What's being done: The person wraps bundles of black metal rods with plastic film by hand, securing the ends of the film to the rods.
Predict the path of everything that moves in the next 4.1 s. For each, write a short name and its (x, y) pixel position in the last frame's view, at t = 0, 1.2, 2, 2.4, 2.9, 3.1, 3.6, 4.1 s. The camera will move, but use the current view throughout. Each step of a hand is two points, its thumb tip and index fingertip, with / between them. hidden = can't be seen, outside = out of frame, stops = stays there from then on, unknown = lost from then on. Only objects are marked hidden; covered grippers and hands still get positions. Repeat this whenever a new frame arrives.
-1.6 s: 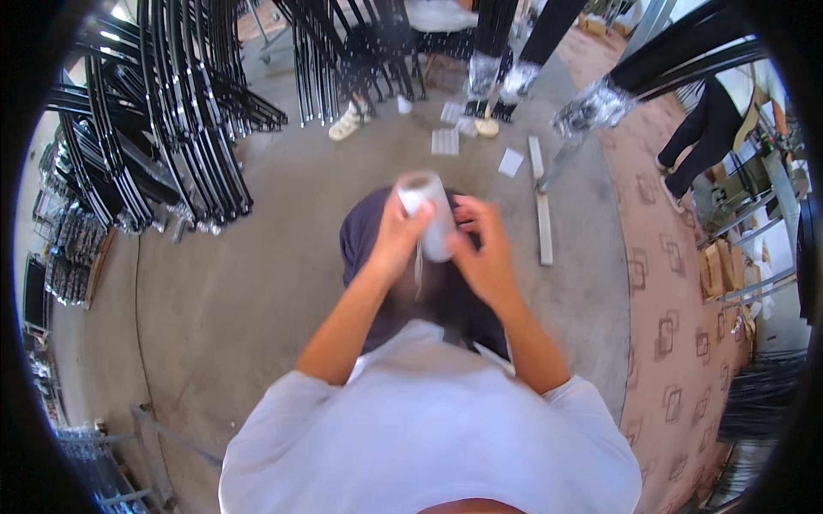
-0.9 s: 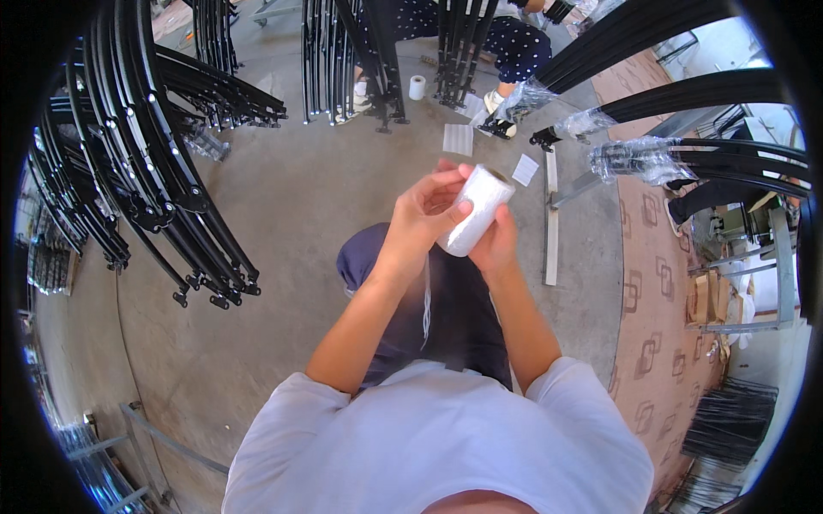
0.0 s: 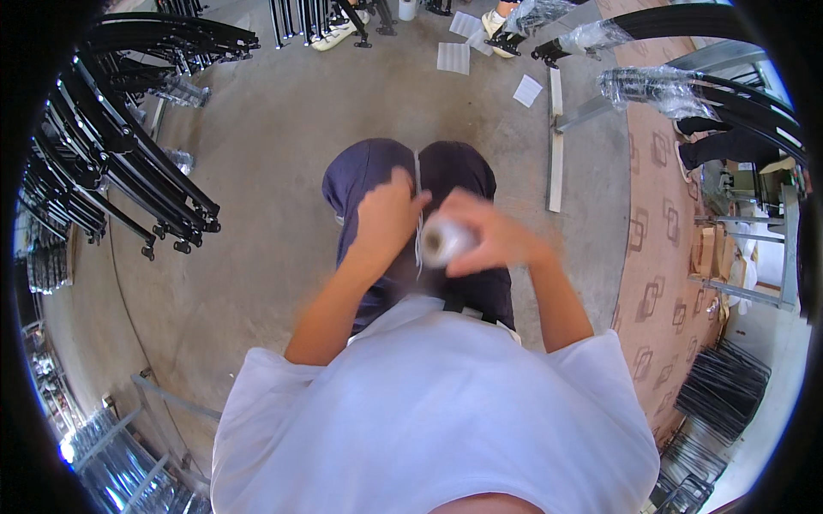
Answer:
roll of clear plastic film: (446, 240) (433, 279) stops
white foam sheet: hidden (456, 162) (457, 43) (469, 39) (480, 53) (483, 51) (483, 42) (489, 36)
bundle of black metal rods: (440, 6) (440, 6) (440, 6) outside outside outside outside outside
left hand: (428, 198)/(410, 188) (369, 134)/(402, 134) (425, 10)/(423, 5) (428, 16)/(426, 1) (439, 11)/(448, 5) (444, 4)/(454, 5) outside outside
right hand: (454, 264)/(435, 221) (504, 100)/(503, 108) (473, 14)/(473, 5) (463, 16)/(460, 0) (482, 26)/(478, 13) (487, 23)/(483, 17) (488, 7)/(491, 5) (497, 5)/outside

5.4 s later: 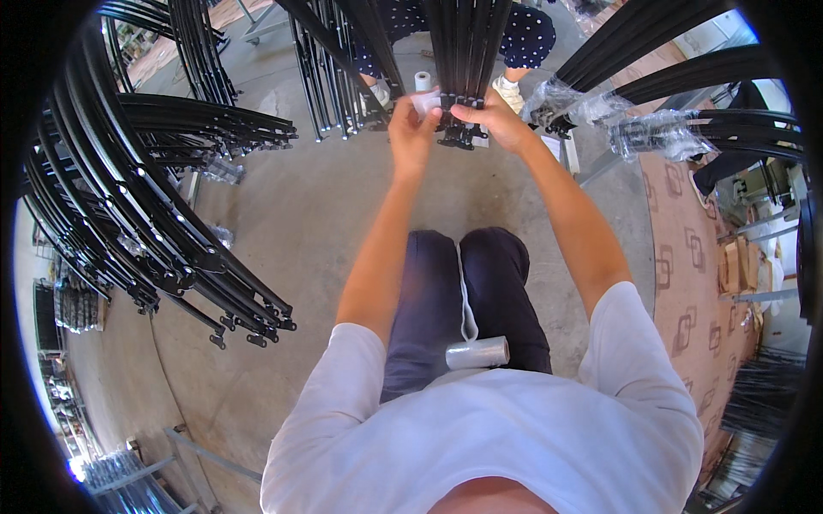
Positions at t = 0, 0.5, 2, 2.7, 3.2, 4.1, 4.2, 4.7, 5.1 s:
roll of clear plastic film: (477, 352) (477, 352) (477, 352) (469, 357) (553, 199) (505, 103) (508, 101) (513, 107) (526, 115)
white foam sheet: (430, 103) (430, 105) (456, 104) (456, 105) (461, 82) (472, 73) (478, 72) (474, 70) (468, 72)
bundle of black metal rods: (465, 54) (474, 60) (478, 49) (465, 65) (466, 37) (516, 7) (525, 8) (519, 10) (504, 16)
left hand: (436, 110)/(427, 98) (439, 114)/(420, 107) (456, 109)/(448, 99) (470, 109)/(469, 92) (475, 99)/(466, 101) (492, 98)/(499, 86) (498, 98)/(502, 90) (496, 89)/(494, 90) (488, 93)/(488, 92)
right hand: (451, 109)/(442, 92) (450, 115)/(434, 94) (463, 96)/(447, 92) (482, 364)/(472, 339) (575, 206)/(530, 181) (495, 122)/(509, 82) (500, 120)/(513, 79) (502, 125)/(512, 85) (542, 106)/(516, 93)

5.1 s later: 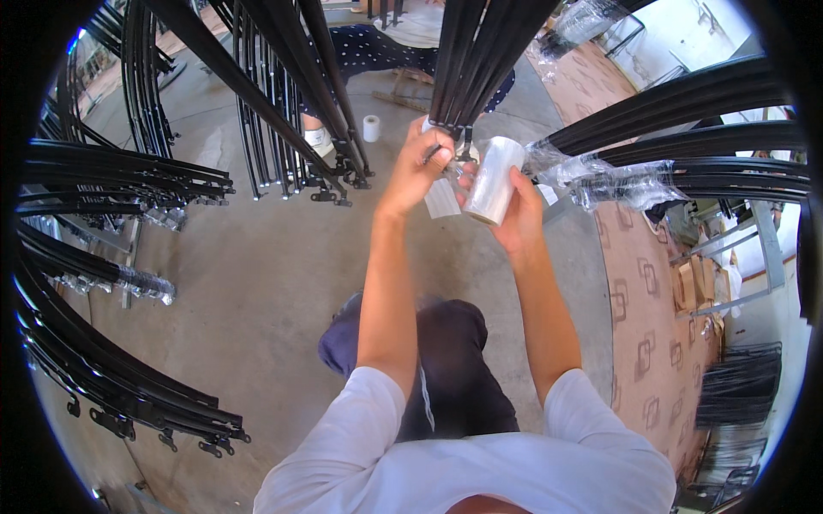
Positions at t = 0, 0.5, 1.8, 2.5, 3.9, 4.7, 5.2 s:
roll of clear plastic film: (494, 180) (497, 165) hidden (489, 122) (403, 145) (504, 176) (547, 179)
white foam sheet: (430, 127) hidden (423, 139) (439, 146) hidden hidden (460, 167)
bundle of black metal rods: (478, 62) (487, 67) (479, 51) (521, 36) (557, 31) (504, 75) (461, 71)
left hand: (451, 152)/(451, 151) (437, 153)/(435, 158) (395, 129)/(415, 132) (412, 134)/(426, 131) (434, 143)/(393, 128) (504, 199)/(488, 152) (491, 136)/(491, 111)
right hand: (514, 170)/(483, 153) (487, 170)/(513, 137) (446, 136)/(448, 87) (475, 111)/(499, 72) (438, 131)/(448, 121) (494, 189)/(507, 131) (518, 158)/(541, 138)

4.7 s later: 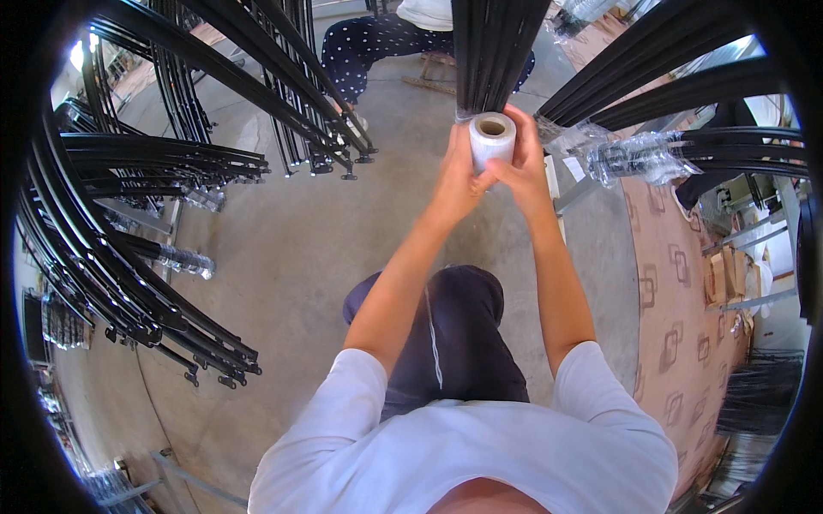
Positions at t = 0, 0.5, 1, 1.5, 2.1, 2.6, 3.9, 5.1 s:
roll of clear plastic film: (491, 141) (529, 141) (532, 104) (485, 82) (402, 87) (378, 115) (460, 171) (460, 104)
white foam sheet: hidden (460, 138) (455, 131) (424, 138) (437, 142) (422, 150) (454, 128) (428, 142)
bundle of black metal rods: (495, 54) (454, 54) (434, 43) (393, 37) (434, 50) (417, 55) (468, 59) (397, 49)
left hand: (504, 166)/(486, 124) (484, 109)/(484, 86) (460, 109)/(462, 94) (426, 115)/(431, 98) (425, 121)/(384, 88) (408, 138)/(391, 102) (438, 187)/(452, 148) (435, 141)/(428, 112)
right hand: (486, 154)/(501, 104) (511, 127)/(534, 108) (505, 94)/(550, 94) (457, 80)/(498, 64) (409, 96)/(398, 67) (412, 136)/(410, 112) (432, 190)/(464, 151) (443, 119)/(471, 94)

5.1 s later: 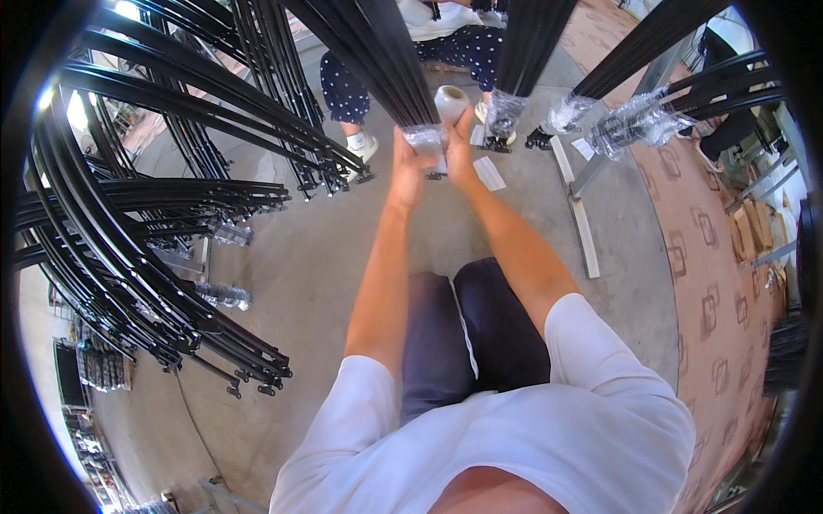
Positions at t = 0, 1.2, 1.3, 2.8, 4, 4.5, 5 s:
roll of clear plastic film: (451, 105) (382, 160) (420, 190) (458, 137) (409, 144) (409, 156) (448, 199)
white foam sheet: (426, 145) (433, 142) (431, 141) (418, 154) (437, 147) (447, 151) (442, 154)
bundle of black metal rods: (379, 67) (279, 1) (278, 2) (274, 49) (398, 71) (452, 57) (446, 74)
left hand: (433, 143)/(421, 118) (402, 174)/(384, 145) (428, 203)/(418, 167) (433, 172)/(432, 147) (435, 167)/(415, 130) (420, 183)/(417, 147) (451, 217)/(441, 191)
right hand: (438, 122)/(460, 94) (434, 164)/(442, 134) (439, 162)/(446, 132) (448, 150)/(475, 126) (444, 128)/(426, 124) (448, 176)/(452, 142) (452, 213)/(459, 167)

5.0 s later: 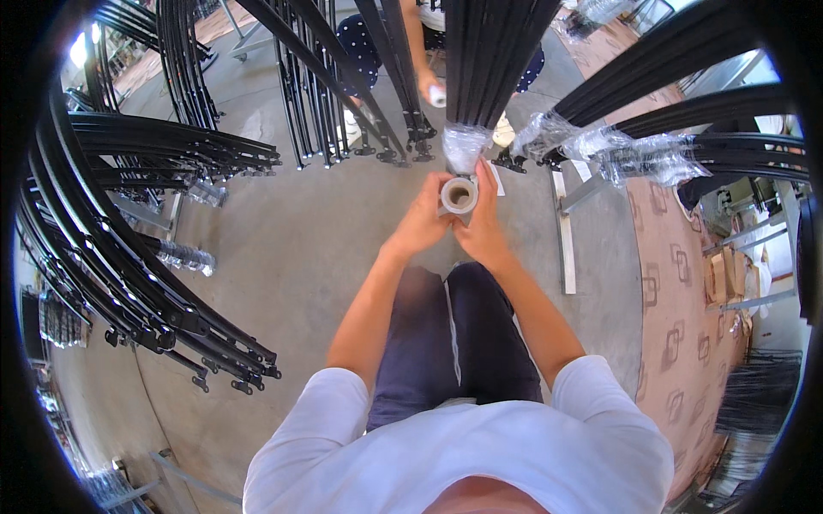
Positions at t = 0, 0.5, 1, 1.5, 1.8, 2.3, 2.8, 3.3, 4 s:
roll of clear plastic film: (459, 197) (480, 225) (488, 164) (467, 158) (477, 155) (441, 192) (435, 230) (430, 340) (434, 336)
white foam sheet: (463, 148) (460, 170) (453, 192) (439, 191) (452, 189) (480, 184) (486, 179) (475, 179) (463, 136)
bundle of black metal rods: (489, 67) (464, 75) (436, 86) (368, 55) (397, 53) (491, 70) (555, 88) (516, 100) (428, 26)
left hand: (458, 215)/(453, 186) (452, 201)/(464, 165) (429, 183)/(451, 163) (447, 170)/(460, 157) (449, 167)/(456, 149) (443, 217)/(449, 181) (443, 264)/(456, 229) (433, 376)/(450, 340) (433, 367)/(449, 328)
right hand: (459, 211)/(479, 166) (460, 237)/(482, 205) (473, 190)/(473, 140) (465, 186)/(477, 156) (440, 198)/(488, 175) (461, 193)/(483, 166) (472, 206)/(468, 179) (498, 215)/(447, 193) (433, 53)/(426, 49)

